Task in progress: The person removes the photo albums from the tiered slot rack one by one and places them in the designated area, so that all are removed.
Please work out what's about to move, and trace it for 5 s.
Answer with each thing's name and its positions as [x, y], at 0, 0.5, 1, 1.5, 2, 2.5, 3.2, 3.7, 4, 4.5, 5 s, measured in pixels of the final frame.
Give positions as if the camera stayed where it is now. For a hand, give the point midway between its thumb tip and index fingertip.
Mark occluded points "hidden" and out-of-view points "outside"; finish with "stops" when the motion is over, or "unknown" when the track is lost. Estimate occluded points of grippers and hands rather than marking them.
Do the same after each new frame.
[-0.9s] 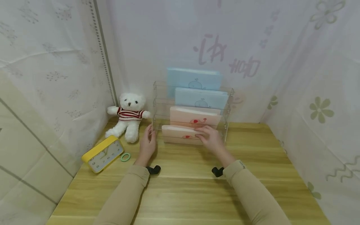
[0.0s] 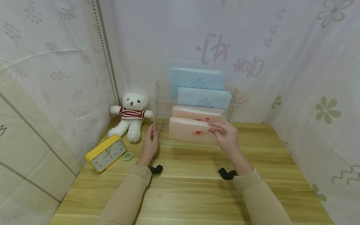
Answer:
pink elephant photo album: [193, 131] [193, 150] [194, 153] [193, 159] [194, 164] [194, 175] [193, 182] stops
right hand: [205, 128] [203, 144] [201, 146] [200, 150] [201, 155] [199, 162] [197, 168] [197, 170] [200, 154] [217, 119] [212, 110]

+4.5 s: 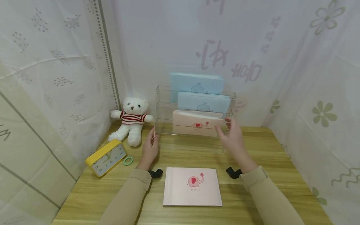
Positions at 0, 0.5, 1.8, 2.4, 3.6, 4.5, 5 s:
pink elephant photo album: [197, 124] [197, 124] [196, 124] [199, 118] [199, 146] [199, 149] [198, 153]
right hand: [217, 123] [212, 113] [202, 120] [209, 116] [209, 145] [207, 142] [205, 142]

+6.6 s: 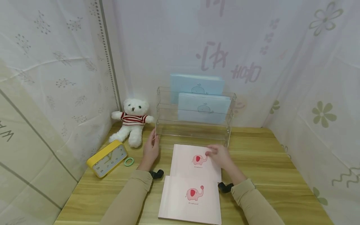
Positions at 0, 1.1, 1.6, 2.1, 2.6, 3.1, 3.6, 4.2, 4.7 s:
right hand: [202, 151] [200, 154] [199, 156] [199, 156] [201, 156] [210, 134] [222, 100] [215, 97] [211, 100]

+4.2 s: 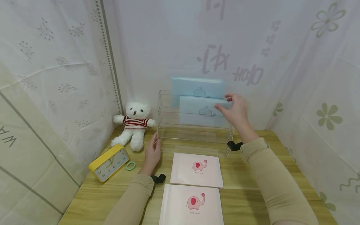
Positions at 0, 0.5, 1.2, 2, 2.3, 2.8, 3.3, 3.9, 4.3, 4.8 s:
blue whale photo album: [205, 111] [205, 111] [209, 101] [241, 118] [252, 121] [264, 124] [266, 132] [251, 139] [246, 143] [242, 144]
right hand: [217, 100] [212, 103] [220, 96] [261, 124] [273, 132] [285, 136] [279, 143] [263, 146] [259, 146] [256, 147]

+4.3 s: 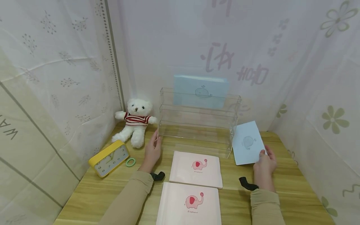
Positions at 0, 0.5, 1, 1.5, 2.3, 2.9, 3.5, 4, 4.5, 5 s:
blue whale photo album: [247, 143] [244, 144] [242, 145] [241, 145] [241, 145] [241, 145] [239, 148] stops
right hand: [261, 147] [257, 148] [257, 149] [252, 151] [249, 152] [247, 153] [241, 133] [230, 89] [215, 82] [214, 82]

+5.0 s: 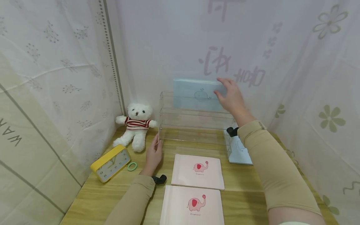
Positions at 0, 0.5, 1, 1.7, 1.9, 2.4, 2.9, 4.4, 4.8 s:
blue whale photo album: [200, 95] [200, 95] [202, 94] [224, 105] [228, 122] [241, 150] [249, 163] [250, 178] [251, 183]
right hand: [213, 84] [212, 85] [215, 82] [242, 97] [246, 114] [258, 143] [264, 154] [257, 166] [257, 170]

